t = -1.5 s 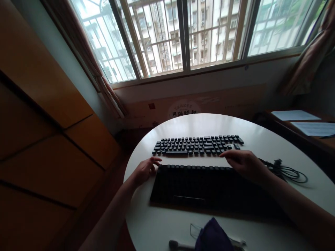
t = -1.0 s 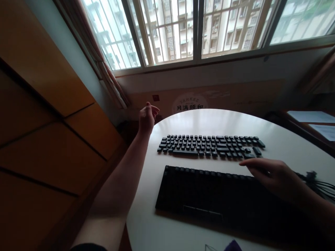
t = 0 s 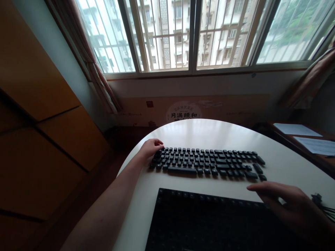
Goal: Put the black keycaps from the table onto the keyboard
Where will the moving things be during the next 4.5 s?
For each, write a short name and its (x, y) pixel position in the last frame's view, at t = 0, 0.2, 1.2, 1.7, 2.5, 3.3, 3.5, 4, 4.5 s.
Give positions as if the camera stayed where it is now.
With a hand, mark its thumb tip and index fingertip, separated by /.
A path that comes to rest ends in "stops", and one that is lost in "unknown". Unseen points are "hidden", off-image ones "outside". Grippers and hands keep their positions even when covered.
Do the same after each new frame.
small black keycap: (163, 149) (162, 148) (158, 140) (155, 135) (178, 146) (236, 203) (236, 203) (240, 187) (190, 199)
left hand: (164, 147)/(163, 146) (161, 145)/(162, 145) (158, 145)/(155, 146) (158, 137)/(158, 134) (185, 150)/(185, 147) (232, 206)/(231, 208) (232, 208)/(233, 211) outside/(228, 247) (143, 134)/(139, 149)
right hand: (260, 196)/(249, 189) (260, 195)/(250, 189) (260, 197)/(248, 190) (260, 195)/(248, 188) (261, 195)/(247, 189) (245, 214)/(245, 208) (240, 215)/(245, 209) (250, 195)/(247, 187) (194, 210)/(188, 213)

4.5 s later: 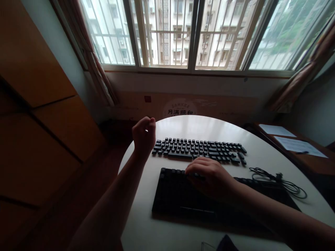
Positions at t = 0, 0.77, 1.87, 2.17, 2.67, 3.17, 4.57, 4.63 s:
small black keycap: (186, 174) (166, 178) (165, 178) stops
small black keycap: (170, 139) (170, 139) (170, 139) (170, 139) (170, 139) (167, 139) (173, 180) (174, 180)
left hand: (151, 120)/(148, 132) (139, 128)/(134, 128) (140, 127)/(138, 127) (140, 127)/(138, 127) stops
right hand: (190, 177)/(186, 178) (170, 179)/(166, 180) (174, 178)/(167, 179) (174, 164)/(168, 167) (166, 136)/(167, 136) (163, 138)/(165, 137) (174, 177)/(173, 181) (174, 177)/(173, 181)

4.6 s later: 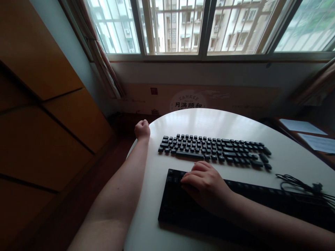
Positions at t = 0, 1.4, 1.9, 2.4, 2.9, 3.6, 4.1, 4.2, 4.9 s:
small black keycap: (182, 182) (175, 180) stops
small black keycap: (178, 136) (178, 136) (178, 136) (178, 136) (178, 136) (176, 136) (180, 145) (187, 162) (187, 183)
right hand: (184, 182)/(183, 186) (179, 188)/(173, 184) (184, 187)/(176, 182) (181, 143)/(177, 144) (177, 135)/(180, 135) (173, 134)/(175, 133) (184, 147)/(180, 144) (189, 163)/(184, 160) (187, 184)/(189, 191)

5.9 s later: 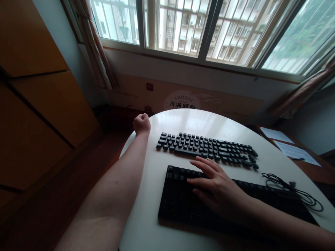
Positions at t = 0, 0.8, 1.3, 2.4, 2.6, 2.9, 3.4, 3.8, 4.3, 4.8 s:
small black keycap: (188, 180) (181, 177) stops
small black keycap: (181, 135) (181, 135) (181, 135) (204, 163) (200, 178) (195, 179) (193, 178) (189, 179) stops
left hand: (145, 115)/(148, 120) (145, 115)/(148, 121) (144, 115)/(147, 121) (144, 115)/(148, 120) (145, 114)/(147, 119) (145, 115)/(141, 115) unknown
right hand: (197, 187)/(189, 183) (195, 173)/(187, 170) (186, 129)/(183, 130) (207, 164)/(203, 164) (205, 179)/(202, 179) (200, 181)/(197, 181) (198, 180)/(198, 187) (196, 188)/(192, 185) (243, 161)/(231, 155) (244, 168)/(235, 166)

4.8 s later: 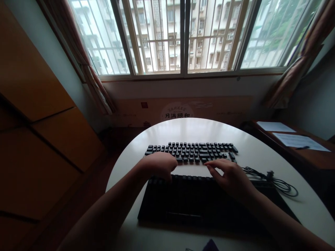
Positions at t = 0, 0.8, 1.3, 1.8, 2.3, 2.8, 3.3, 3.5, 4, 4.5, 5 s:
small black keycap: (170, 144) (170, 144) (170, 144) (170, 143) (169, 142) (178, 172) (176, 181) (176, 180) (176, 181) (175, 179) hidden
left hand: (169, 183)/(168, 175) (170, 136)/(169, 135) (171, 141)/(170, 141) unknown
right hand: (210, 167)/(205, 166) (213, 164)/(207, 165) (211, 166)/(204, 167) (211, 167)/(205, 167) (213, 166)/(207, 166) (211, 169)/(205, 170) (209, 173)/(203, 175) (208, 174)/(203, 176) (207, 174)/(202, 176) (205, 175)/(200, 178) (204, 176)/(200, 179)

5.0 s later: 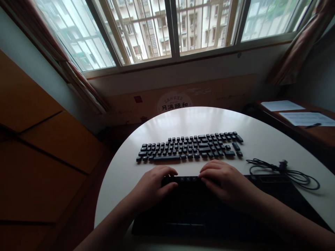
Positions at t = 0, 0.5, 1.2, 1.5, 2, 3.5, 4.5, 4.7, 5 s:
small black keycap: (170, 139) (170, 139) (170, 139) (170, 139) (170, 139) hidden (177, 175) (179, 182) (181, 183)
left hand: (175, 186)/(177, 178) (175, 187)/(179, 176) (175, 183)/(175, 170) (174, 183)/(173, 177) (165, 132)/(166, 132) unknown
right hand: (204, 178)/(200, 182) (204, 180)/(198, 182) (206, 179)/(198, 176) (205, 177)/(198, 177) (207, 174)/(201, 175) (208, 176)/(201, 177) (208, 178)/(201, 179) (208, 177)/(201, 180) (206, 179)/(201, 182)

